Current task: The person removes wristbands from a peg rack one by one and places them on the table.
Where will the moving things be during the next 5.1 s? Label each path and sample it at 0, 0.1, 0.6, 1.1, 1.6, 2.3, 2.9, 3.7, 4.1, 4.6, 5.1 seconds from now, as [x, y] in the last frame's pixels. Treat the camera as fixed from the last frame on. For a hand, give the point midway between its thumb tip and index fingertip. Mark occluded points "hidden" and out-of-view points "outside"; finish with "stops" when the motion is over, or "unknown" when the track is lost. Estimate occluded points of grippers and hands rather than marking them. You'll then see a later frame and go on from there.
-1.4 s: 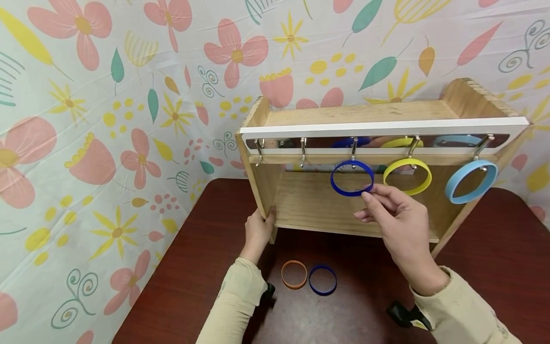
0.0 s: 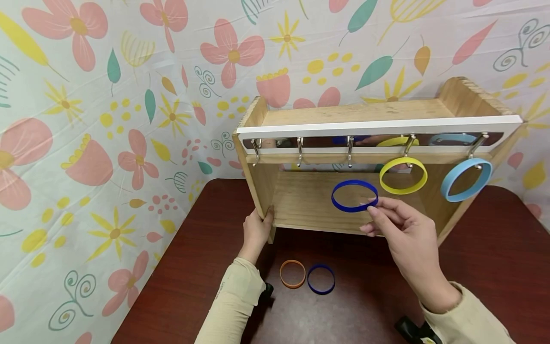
dark blue wristband: [354, 196] [356, 198] [360, 207] [364, 216] [366, 226] [366, 239] [362, 253] [354, 272] [352, 279] [351, 284] [351, 284]
right hand: [379, 208] [381, 209] [386, 218] [390, 227] [391, 235] [390, 249] [387, 262] [378, 277] [374, 285] [374, 289] [377, 284]

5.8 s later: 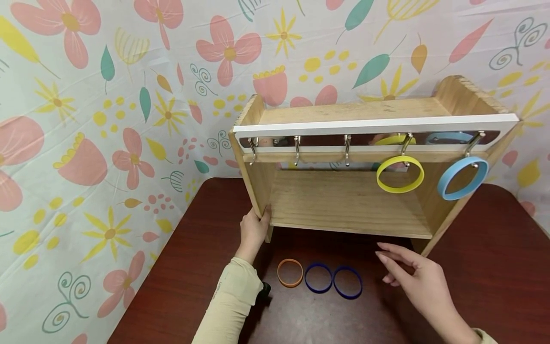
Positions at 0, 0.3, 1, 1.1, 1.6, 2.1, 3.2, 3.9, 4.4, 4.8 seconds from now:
yellow wristband: [400, 175] [400, 175] [400, 175] [400, 175] [400, 175] [400, 175] [399, 178] [402, 179] [403, 183] [404, 191]
right hand: [389, 252] [389, 248] [394, 244] [396, 243] [408, 223] [412, 202] [416, 198] [421, 195] [423, 201] [426, 206]

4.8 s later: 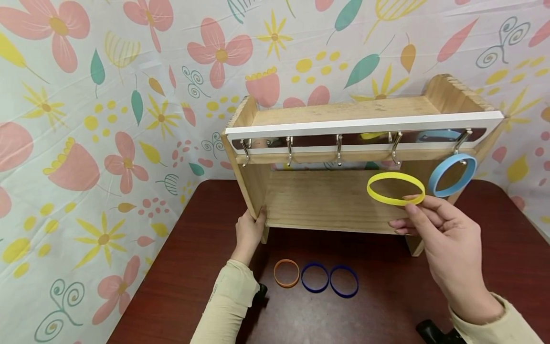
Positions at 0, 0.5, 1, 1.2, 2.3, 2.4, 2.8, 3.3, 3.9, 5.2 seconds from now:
yellow wristband: [396, 189] [399, 199] [395, 210] [393, 215] [388, 242] [387, 244] [385, 252] [379, 264] [374, 279] [374, 284]
right hand: [417, 204] [418, 213] [416, 224] [414, 228] [410, 254] [409, 255] [407, 262] [403, 269] [397, 283] [408, 264]

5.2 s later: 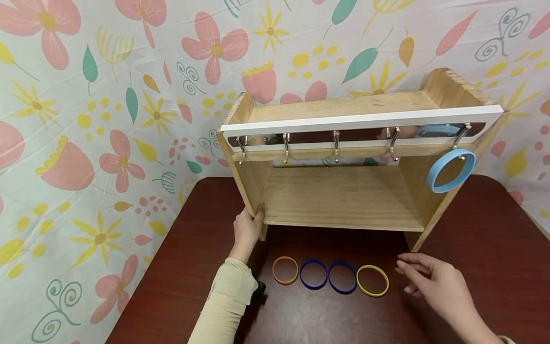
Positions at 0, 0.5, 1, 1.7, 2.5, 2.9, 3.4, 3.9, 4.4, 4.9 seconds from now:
light blue wristband: [451, 171] [451, 171] [451, 171] [451, 171] [454, 171] [459, 172] [456, 175] [455, 179] [457, 179] [459, 182]
right hand: [406, 260] [417, 240] [423, 223] [443, 198] [459, 190] [463, 191] [463, 194] [462, 198] [466, 200] [470, 202]

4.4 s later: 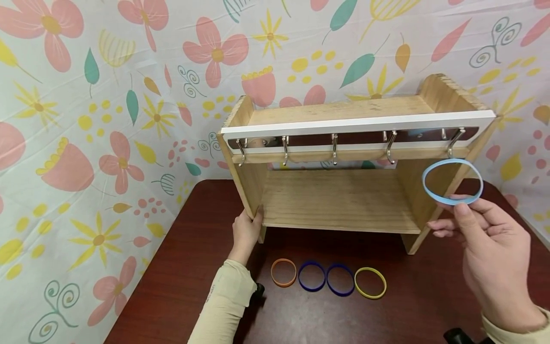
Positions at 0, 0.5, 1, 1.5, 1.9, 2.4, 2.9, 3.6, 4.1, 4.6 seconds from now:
light blue wristband: [453, 182] [454, 185] [462, 194] [454, 207] [443, 220] [432, 232] [424, 245] [409, 272] [405, 286] [404, 287]
right hand: [461, 202] [465, 204] [469, 213] [470, 224] [464, 236] [455, 246] [447, 258] [433, 280] [429, 291] [433, 294]

